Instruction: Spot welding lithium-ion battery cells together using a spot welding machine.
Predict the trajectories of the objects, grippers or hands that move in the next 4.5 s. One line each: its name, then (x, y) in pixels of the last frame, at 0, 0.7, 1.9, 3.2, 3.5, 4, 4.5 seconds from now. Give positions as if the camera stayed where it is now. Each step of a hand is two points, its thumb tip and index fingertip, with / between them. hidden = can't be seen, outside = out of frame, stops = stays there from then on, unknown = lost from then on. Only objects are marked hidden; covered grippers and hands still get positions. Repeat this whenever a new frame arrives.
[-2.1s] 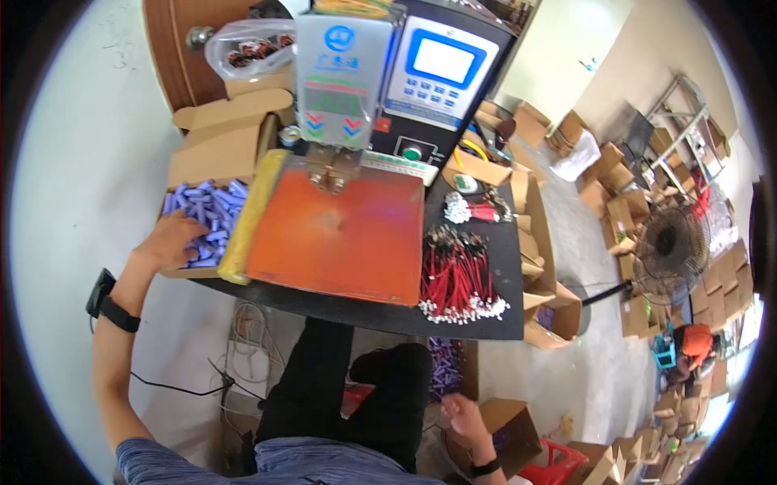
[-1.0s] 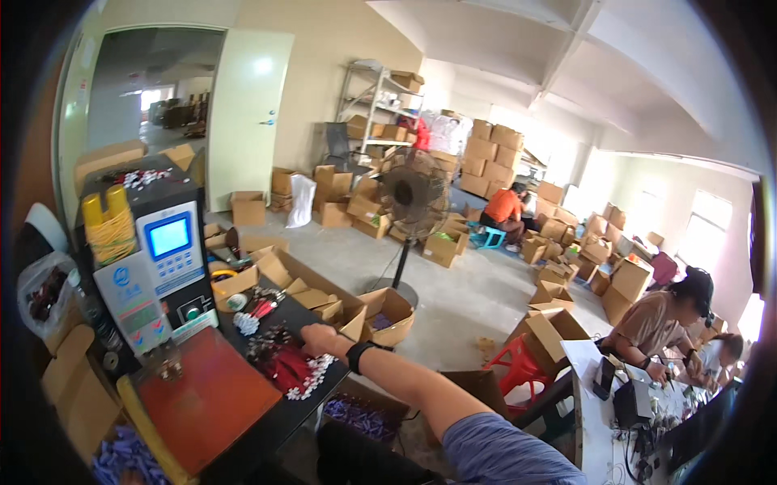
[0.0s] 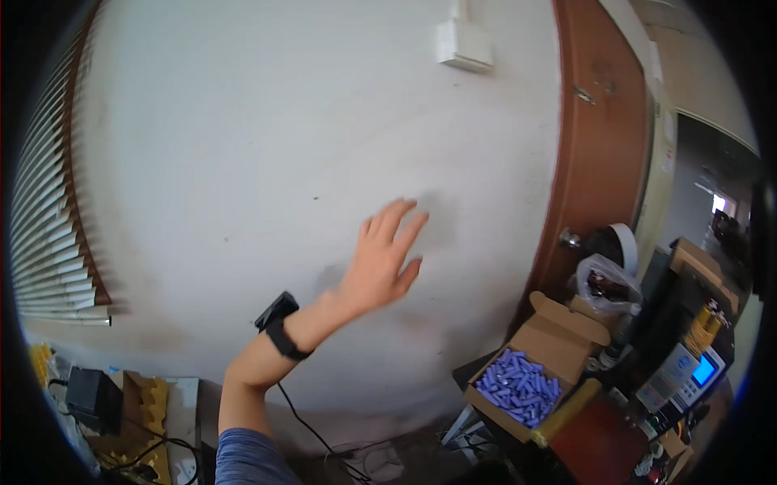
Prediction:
left hand: (416, 261)/(427, 218) outside/(303, 450) (462, 51)/(458, 26) (504, 388)/(510, 382) (508, 399)/(517, 389) (512, 387)/(510, 378) (559, 422)/(573, 414)

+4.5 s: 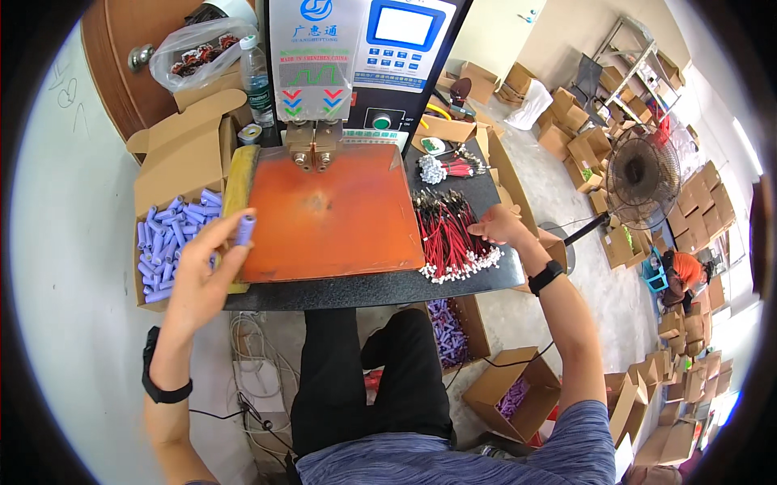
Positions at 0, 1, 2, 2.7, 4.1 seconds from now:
purple cylindrical battery cell: (244, 232) (312, 199) (320, 192) (315, 191) (322, 190)
red and black wire lead with white connector: hidden (490, 228) (355, 187) (341, 180) (348, 189)
left hand: (242, 249)/(246, 222) (310, 211)/(313, 194) (314, 206)/(315, 185) (323, 205)/(317, 193) (326, 203)/(322, 189)
right hand: (472, 230)/(484, 235) (496, 224)/(495, 226) (351, 171)/(350, 171) (349, 181)/(350, 182) (341, 184)/(342, 180)

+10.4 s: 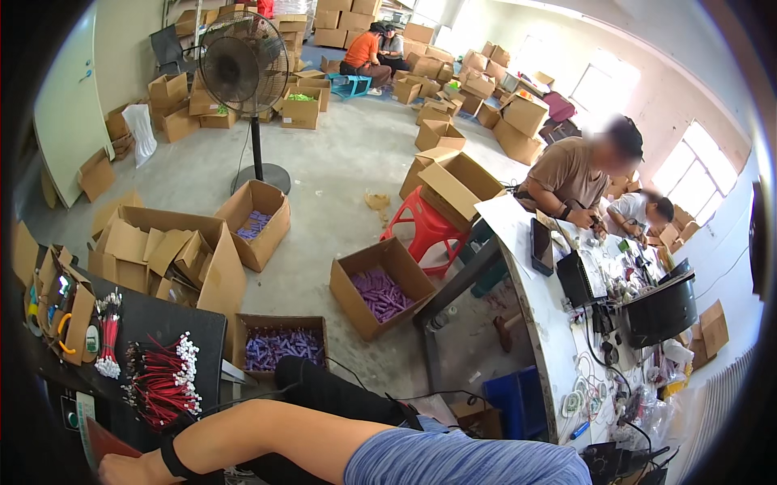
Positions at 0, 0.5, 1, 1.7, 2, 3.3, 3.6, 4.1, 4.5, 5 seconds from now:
purple cylindrical battery cell: hidden hidden hidden hidden hidden hidden outside outside (109, 467) hidden

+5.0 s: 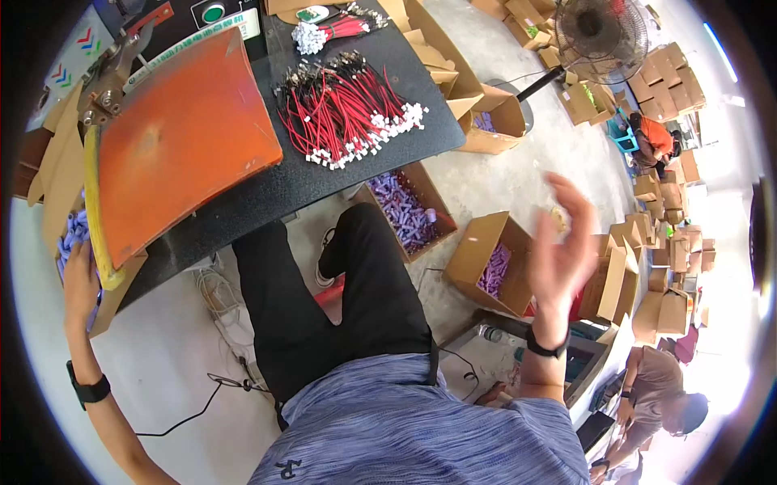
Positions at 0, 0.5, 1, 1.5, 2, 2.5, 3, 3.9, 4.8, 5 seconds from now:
purple cylindrical battery cell: hidden hidden hidden (58, 234) (174, 221) (119, 168) (155, 118) (157, 119) (162, 112) (159, 117)
purple cylindrical battery cell: hidden hidden hidden (51, 252) (151, 230) (105, 179) (140, 124) (142, 127) (148, 122) (144, 131)
red and black wire lead with white connector: hidden hidden hidden hidden hidden hidden hidden (386, 50) (201, 69) (187, 88)
left hand: (91, 256)/(90, 237) (96, 251)/(87, 229) (95, 246)/(88, 226) (60, 245)/(67, 238) (159, 235)/(184, 206) (116, 182)/(125, 160) (153, 129)/(159, 114) (153, 134)/(161, 116) (158, 129)/(160, 109) (156, 135)/(156, 118)
right hand: (554, 217)/(563, 195) (590, 267)/(612, 245) (601, 299)/(622, 280) (598, 285)/(616, 269) (603, 270)/(618, 258) (421, 110)/(418, 96) (328, 95)/(361, 102) (403, 63)/(386, 54) (198, 59)/(203, 62) (188, 71)/(182, 70)

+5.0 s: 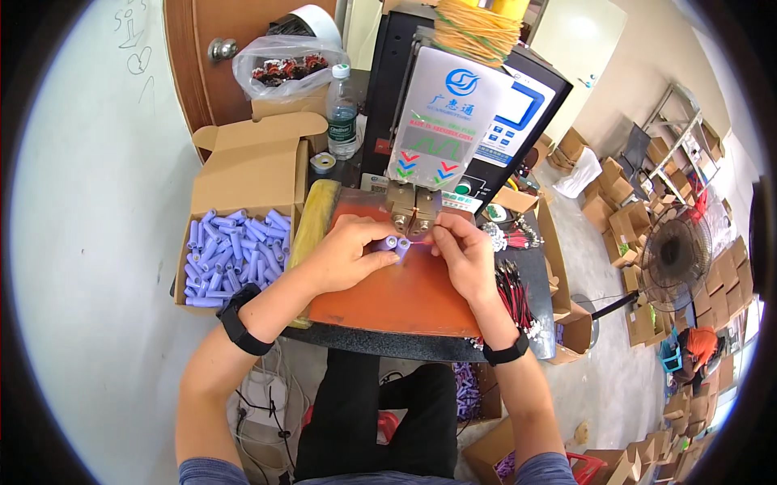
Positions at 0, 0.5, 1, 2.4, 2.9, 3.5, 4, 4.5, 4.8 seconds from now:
purple cylindrical battery cell: (403, 247) (402, 244) (399, 242) (401, 244) (385, 222) (402, 243) (401, 241) (397, 243) (427, 252)
purple cylindrical battery cell: (385, 245) (386, 241) (385, 238) (384, 239) (371, 219) (387, 245) (386, 243) (382, 245) (371, 232)
red and black wire lead with white connector: (426, 240) (437, 238) (428, 242) (426, 244) (433, 232) (425, 247) (422, 245) (417, 245) (448, 252)
left hand: (396, 259)/(398, 244) (395, 255)/(401, 240) (396, 251)/(394, 241) (393, 253)/(390, 242) (384, 224)/(385, 210) (403, 260)/(396, 247) (401, 256)/(395, 247) (397, 258)/(393, 248) (383, 241)/(376, 241)
right hand: (435, 230)/(427, 222) (441, 236)/(444, 240) (439, 243)/(441, 249) (434, 247)/(437, 251) (437, 233)/(438, 225) (426, 243)/(429, 243) (420, 242)/(424, 242) (416, 245)/(420, 245) (449, 258)/(453, 256)

